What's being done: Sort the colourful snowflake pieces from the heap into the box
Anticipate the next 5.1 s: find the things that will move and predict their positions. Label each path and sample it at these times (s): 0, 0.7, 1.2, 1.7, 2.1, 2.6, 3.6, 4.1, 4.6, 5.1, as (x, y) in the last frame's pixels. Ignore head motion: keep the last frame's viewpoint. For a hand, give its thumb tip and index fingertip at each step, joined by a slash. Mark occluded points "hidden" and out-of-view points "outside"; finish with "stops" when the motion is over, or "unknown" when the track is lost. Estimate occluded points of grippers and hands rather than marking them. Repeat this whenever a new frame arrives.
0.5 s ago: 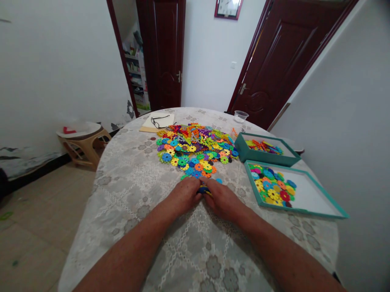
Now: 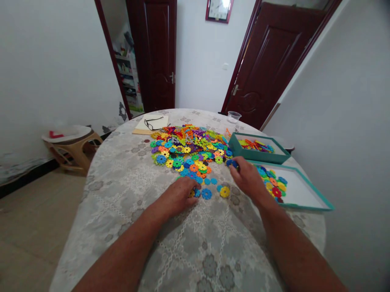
large yellow snowflake piece: (225, 192) (234, 188) (230, 193) (220, 189) (212, 192) (211, 193) (236, 172) hidden hidden hidden
left hand: (195, 200)/(200, 190) (190, 199)/(192, 195) (191, 200)/(196, 192) (188, 198)/(190, 196) (188, 199)/(195, 192) (191, 200)/(198, 192) (196, 209)/(201, 193) (197, 200)/(200, 194) (197, 200)/(201, 194) (201, 204)/(201, 195)
right hand: (230, 168)/(230, 166) (238, 189)/(233, 184) (235, 198)/(230, 191) (222, 191)/(222, 188) (214, 195)/(210, 190) (209, 199)/(208, 192) (230, 173)/(227, 171) (256, 166)/(254, 161) (244, 173)/(240, 171) (245, 172)/(241, 170)

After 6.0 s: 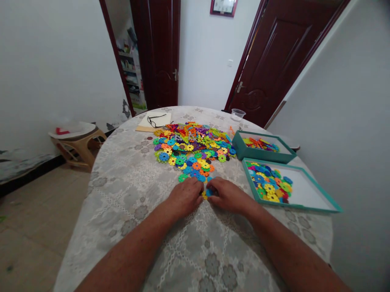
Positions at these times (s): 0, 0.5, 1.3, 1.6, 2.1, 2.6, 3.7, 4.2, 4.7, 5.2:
small bunch of blue and yellow snowflake pieces: (207, 194) (206, 195) (207, 195) (248, 165) hidden hidden hidden hidden hidden hidden
handful of mixed-colour snowflake pieces: hidden hidden hidden hidden (197, 172) (193, 176) (202, 181) (204, 181) (201, 184) (203, 186)
left hand: (201, 198)/(203, 194) (199, 196)/(202, 193) (202, 191)/(201, 193) (191, 180)/(194, 174) (183, 175)/(177, 160) (190, 181)/(186, 167) (204, 191)/(205, 174) (200, 186)/(200, 170) (201, 194)/(200, 182) (197, 192)/(195, 189)
right hand: (213, 197)/(210, 192) (209, 199)/(209, 196) (211, 201)/(207, 197) (248, 169)/(244, 165) (213, 182)/(215, 168) (202, 187)/(202, 174) (205, 188)/(204, 173) (212, 186)/(207, 170) (205, 185)/(201, 174) (208, 178)/(210, 177)

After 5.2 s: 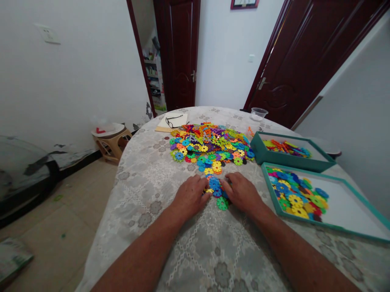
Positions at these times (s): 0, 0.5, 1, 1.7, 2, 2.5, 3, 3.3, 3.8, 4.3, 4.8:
handful of mixed-colour snowflake pieces: (216, 188) (216, 189) (231, 179) (278, 173) hidden hidden hidden hidden hidden hidden hidden
left hand: (210, 193)/(208, 190) (210, 194)/(208, 193) (208, 189)/(209, 188) (219, 227)/(221, 189) (212, 199)/(213, 181) (216, 203)/(219, 191) (214, 200)/(216, 187) (214, 197)/(215, 188) (208, 187)/(209, 187) (201, 188)/(199, 191) (203, 204)/(203, 188)
right hand: (222, 181)/(224, 180) (214, 190)/(218, 188) (228, 182)/(227, 180) (273, 170)/(274, 167) (236, 204)/(233, 182) (226, 194)/(223, 189) (234, 188)/(229, 187) (264, 176)/(258, 171) (245, 182)/(241, 177) (238, 188)/(238, 186) (238, 192)/(236, 188)

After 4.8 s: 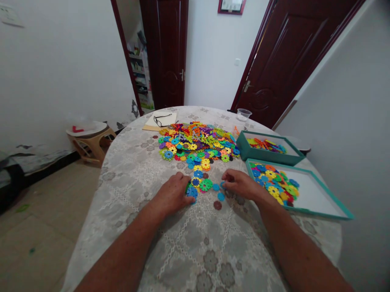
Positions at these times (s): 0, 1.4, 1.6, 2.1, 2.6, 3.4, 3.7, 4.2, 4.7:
bunch of small blue and brown discs: (221, 195) (221, 204) (220, 204) (255, 171) hidden hidden hidden hidden hidden
bunch of green and pink snowflake pieces: (205, 185) (205, 185) (205, 185) (205, 185) (210, 183) (210, 183) (212, 185) (211, 184) (248, 166)
left hand: (193, 200)/(193, 185) (195, 199)/(194, 187) (195, 199)/(193, 187) (197, 195)/(194, 187) (196, 196)/(195, 187) (195, 194)/(194, 187) stops
right hand: (225, 187)/(223, 184) (224, 207)/(214, 199) (224, 211)/(217, 205) (253, 175)/(251, 172) (215, 188)/(212, 177) (215, 179)/(213, 182) (213, 186)/(209, 181) (211, 187)/(212, 183) (248, 169)/(247, 167)

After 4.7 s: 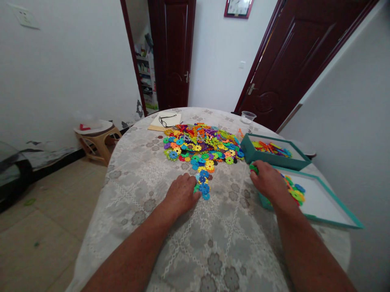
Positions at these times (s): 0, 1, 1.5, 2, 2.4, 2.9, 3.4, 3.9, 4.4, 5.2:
handful of blue and green snowflake pieces: (203, 189) (203, 191) (203, 192) (202, 192) (202, 190) (200, 190) (201, 191) (219, 179) (263, 172) hidden
left hand: (198, 193)/(196, 188) (198, 198)/(199, 191) (198, 188)/(197, 188) (202, 182)/(198, 183) (203, 180)/(199, 182) (201, 178)/(197, 181) (202, 178)/(199, 181) (205, 189)/(205, 185) (204, 194)/(210, 181) (201, 188)/(201, 184)
right hand: (253, 172)/(252, 169) (206, 200)/(203, 188) (206, 199)/(203, 191) (205, 198)/(203, 191) (206, 193)/(203, 190) (204, 196)/(202, 188) (203, 198)/(202, 188) (222, 181)/(221, 184) (259, 173)/(257, 170) (215, 203)/(212, 203)

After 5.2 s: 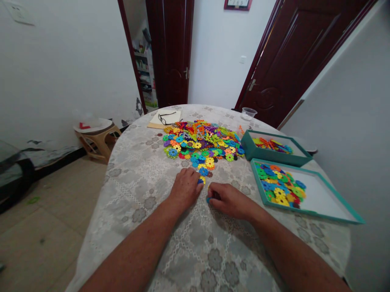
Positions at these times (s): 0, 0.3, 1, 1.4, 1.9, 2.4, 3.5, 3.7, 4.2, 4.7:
small stack of blue and yellow pieces: (209, 198) (214, 188) (213, 189) (209, 182) (210, 179) (250, 162) hidden hidden hidden hidden
small yellow snowflake piece: hidden hidden hidden hidden hidden (245, 197) (237, 194) (216, 196) (205, 195) (201, 193)
left hand: (201, 185)/(201, 181) (201, 185)/(201, 180) (201, 186)/(202, 179) (206, 183)/(208, 181) (208, 178)/(208, 180) (194, 178)/(199, 174) (197, 197)/(200, 195) (197, 197)/(199, 193) (194, 196)/(194, 191) (191, 195)/(193, 192)
right hand: (215, 200)/(212, 200) (216, 189)/(212, 184) (215, 192)/(213, 189) (208, 187)/(204, 177) (208, 181)/(210, 180) (249, 165)/(247, 163) (242, 196)/(238, 195) (220, 198)/(215, 197) (205, 199)/(199, 194) (198, 196)/(194, 190)

